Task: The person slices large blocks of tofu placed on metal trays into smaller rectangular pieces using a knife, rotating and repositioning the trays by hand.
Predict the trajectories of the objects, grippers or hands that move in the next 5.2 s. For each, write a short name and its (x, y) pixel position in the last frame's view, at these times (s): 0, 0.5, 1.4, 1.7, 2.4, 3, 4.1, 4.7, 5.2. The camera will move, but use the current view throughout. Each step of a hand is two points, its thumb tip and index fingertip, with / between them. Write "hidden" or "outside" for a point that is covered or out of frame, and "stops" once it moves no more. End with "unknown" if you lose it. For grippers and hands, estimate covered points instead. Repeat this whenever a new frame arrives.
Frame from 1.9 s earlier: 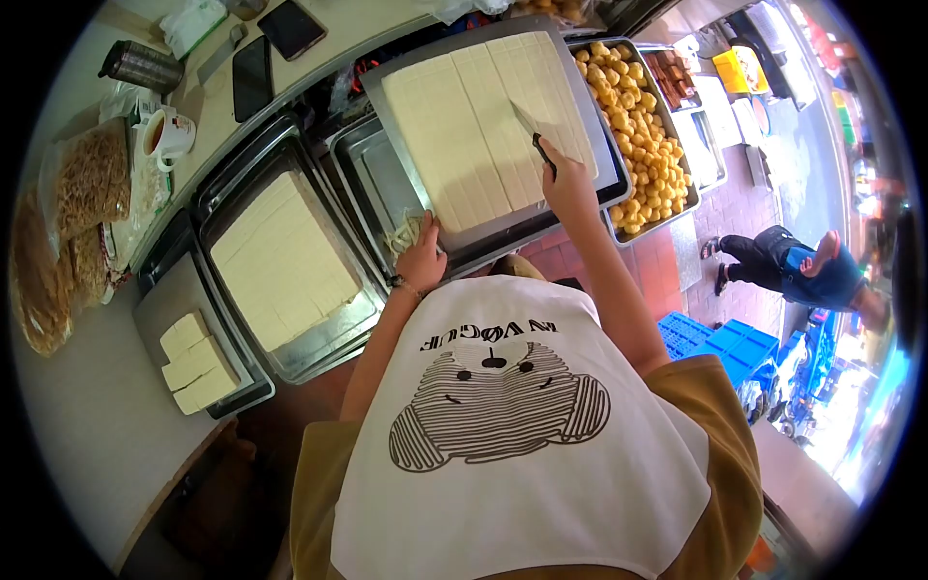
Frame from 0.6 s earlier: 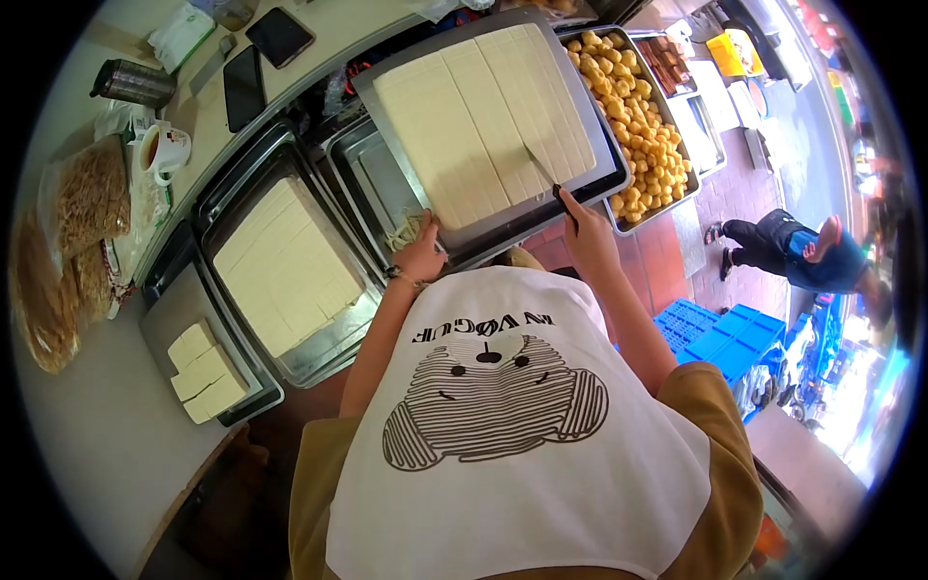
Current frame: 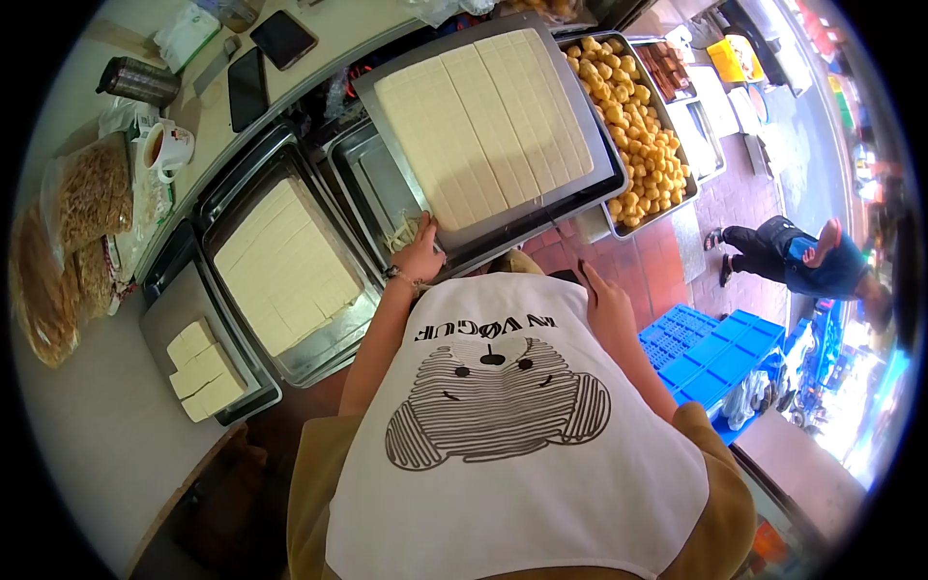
black-handled knife: (566, 249) (543, 173) outside stops
left hand: (442, 256)/(432, 218) (443, 252)/(431, 227) (392, 208)/(392, 203) (363, 80)/(358, 73) (364, 93)/(359, 104) (393, 208)/(404, 213) (425, 237)/(442, 238) (427, 218)/(436, 222) (426, 220)/(436, 220)
right hand: (592, 290)/(587, 265) (567, 227)/(564, 187) (536, 162)/(541, 158) (567, 219)/(559, 220) (587, 185)/(570, 179) (594, 76)/(586, 77) (573, 43)/(567, 49) (592, 169)/(616, 167) (560, 154)/(593, 167)

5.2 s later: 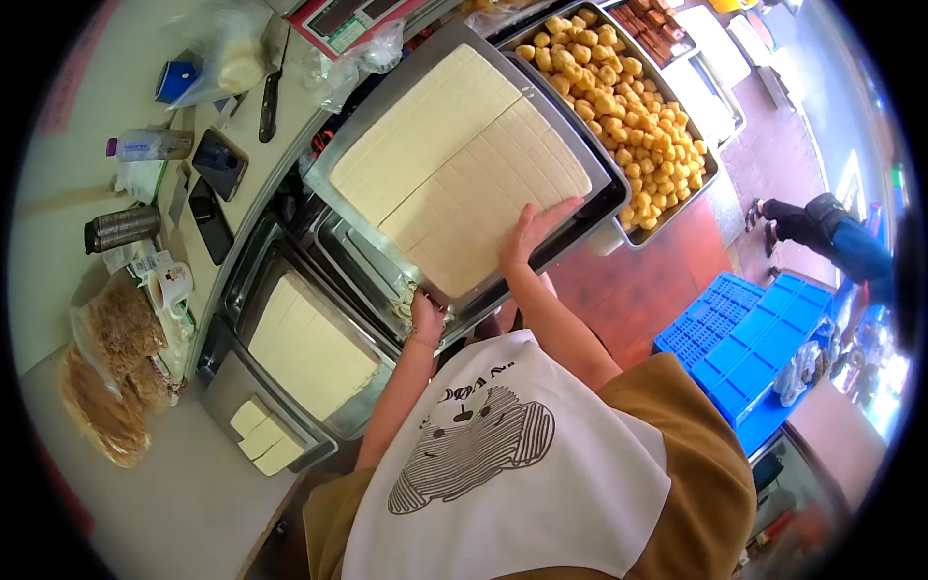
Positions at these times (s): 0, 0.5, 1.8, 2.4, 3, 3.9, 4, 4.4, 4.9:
black-handled knife: (274, 80) (274, 80) (274, 80) (274, 80) (274, 80) (274, 80) (274, 80) (285, 86) (317, 114)
flat metal tray with large tofu slab: (458, 170) (459, 172) (444, 179) (442, 172) (449, 171) (441, 185) (445, 182) (435, 190) (440, 190)
right hand: (532, 205)/(579, 201) (564, 197)/(605, 198) (480, 239)/(528, 228) (538, 183)/(584, 182) (561, 178)/(604, 172) (304, 166)/(302, 135) (270, 157)/(259, 131) (292, 163)/(270, 148) (320, 176)/(316, 156)

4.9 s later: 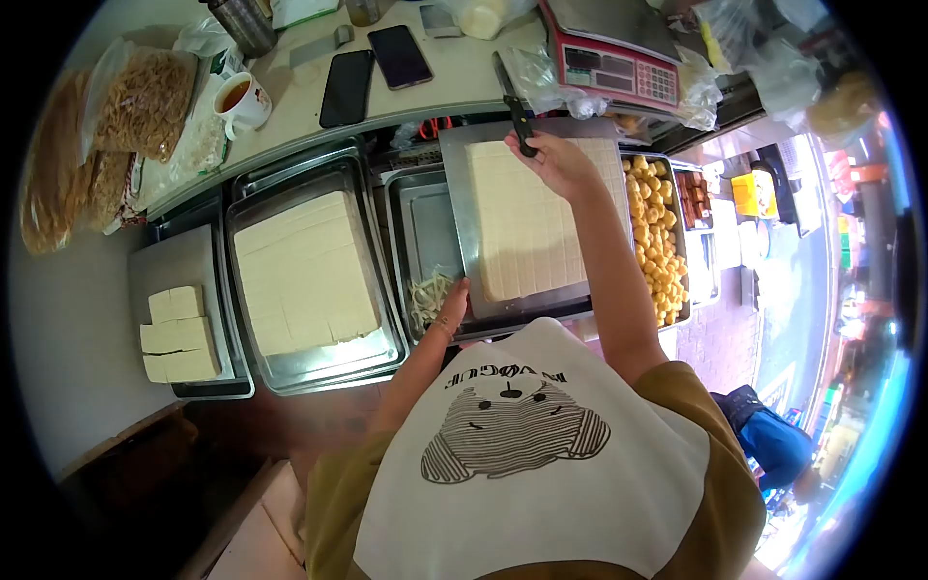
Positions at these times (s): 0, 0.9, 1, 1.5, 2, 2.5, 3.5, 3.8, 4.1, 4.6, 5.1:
black-handled knife: (513, 101) (536, 226) (527, 209) (537, 181) (530, 175) (525, 172) (524, 169) (523, 164) (521, 165) (525, 181) (528, 195)
right hand: (529, 142)/(521, 128) (536, 261)/(542, 264) (528, 242)/(534, 246) (543, 217)/(551, 198) (540, 212)/(540, 185) (536, 207)/(536, 183) (534, 200)/(534, 177) (532, 195)/(531, 173) (531, 195)/(529, 173) (535, 212)/(533, 187) (538, 229)/(537, 203)

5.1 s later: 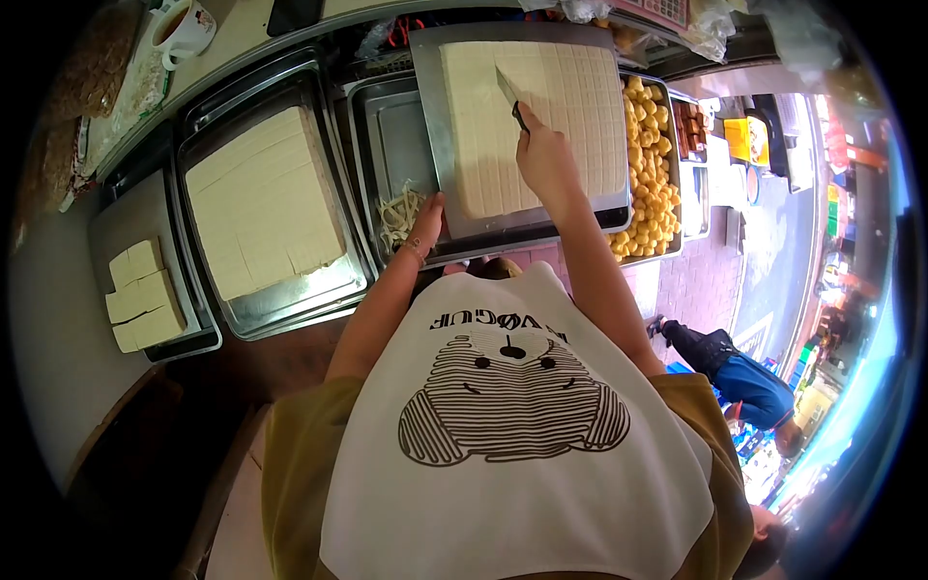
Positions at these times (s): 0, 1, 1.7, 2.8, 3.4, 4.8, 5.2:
black-handled knife: (513, 100) (519, 132) (523, 156) (528, 198) (530, 235) (623, 146) (640, 130)
left hand: (441, 191)/(449, 196) (440, 192)/(446, 196) (439, 190)/(445, 194) (438, 191)/(446, 195) (439, 190)/(446, 192) (547, 105)/(538, 67) (546, 97)/(540, 60)
right hand: (527, 135)/(525, 106) (534, 168)/(531, 140) (537, 191)/(535, 162) (544, 234)/(541, 204) (548, 277)/(544, 248) (642, 202)/(644, 168) (656, 177)/(658, 148)

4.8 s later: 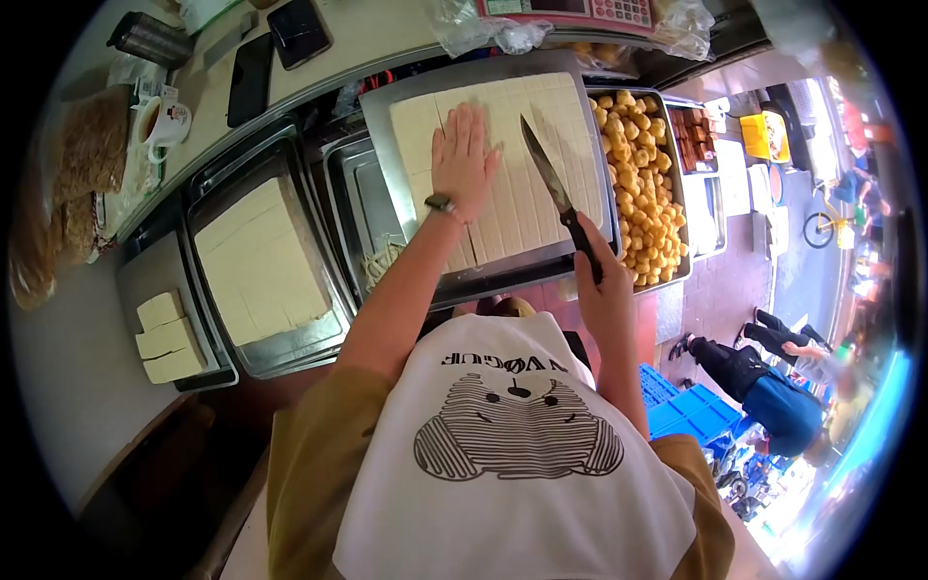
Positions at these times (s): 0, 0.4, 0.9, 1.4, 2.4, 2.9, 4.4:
black-handled knife: (560, 197) (588, 171) (575, 168) (541, 163) (505, 130) (503, 130) (503, 123)
left hand: (492, 155)/(476, 115) (495, 143)/(483, 105) (529, 215)/(530, 174) (447, 196)/(409, 173) (410, 162)/(394, 145) (416, 191)/(403, 170) (424, 238)/(411, 212)
right hand: (585, 258)/(586, 219) (609, 224)/(610, 189) (599, 220)/(598, 186) (570, 216)/(567, 178) (524, 174)/(525, 139) (519, 173)/(520, 140) (519, 163)/(520, 131)

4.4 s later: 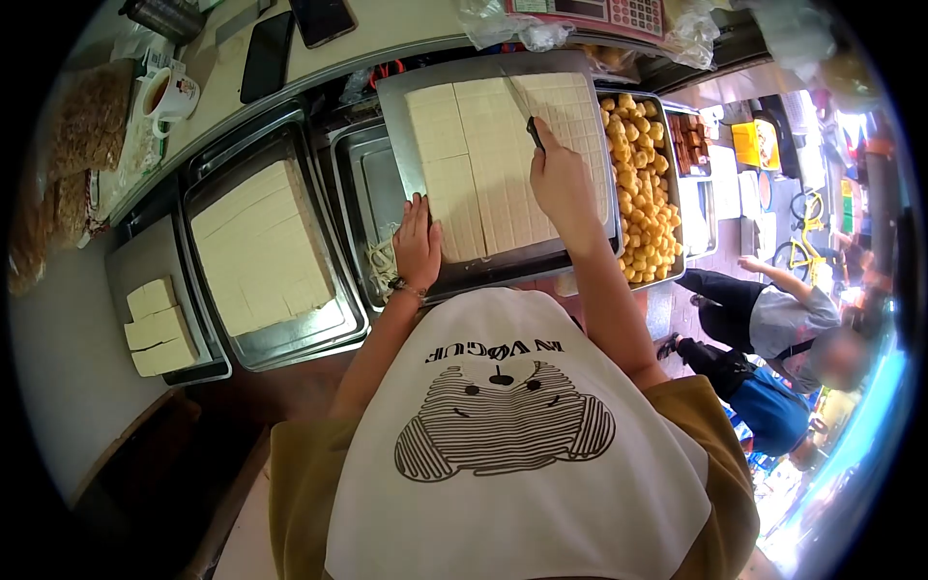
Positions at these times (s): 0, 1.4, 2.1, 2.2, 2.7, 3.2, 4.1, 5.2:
black-handled knife: (528, 115) (533, 155) (540, 188) (542, 192) (546, 214) (551, 241) (568, 318) (582, 115)
right hand: (542, 153)/(543, 123) (548, 193)/(544, 162) (558, 226)/(553, 195) (560, 231)/(555, 200) (565, 250)/(560, 220) (567, 278)/(565, 248) (590, 343)/(584, 314) (594, 152)/(592, 123)

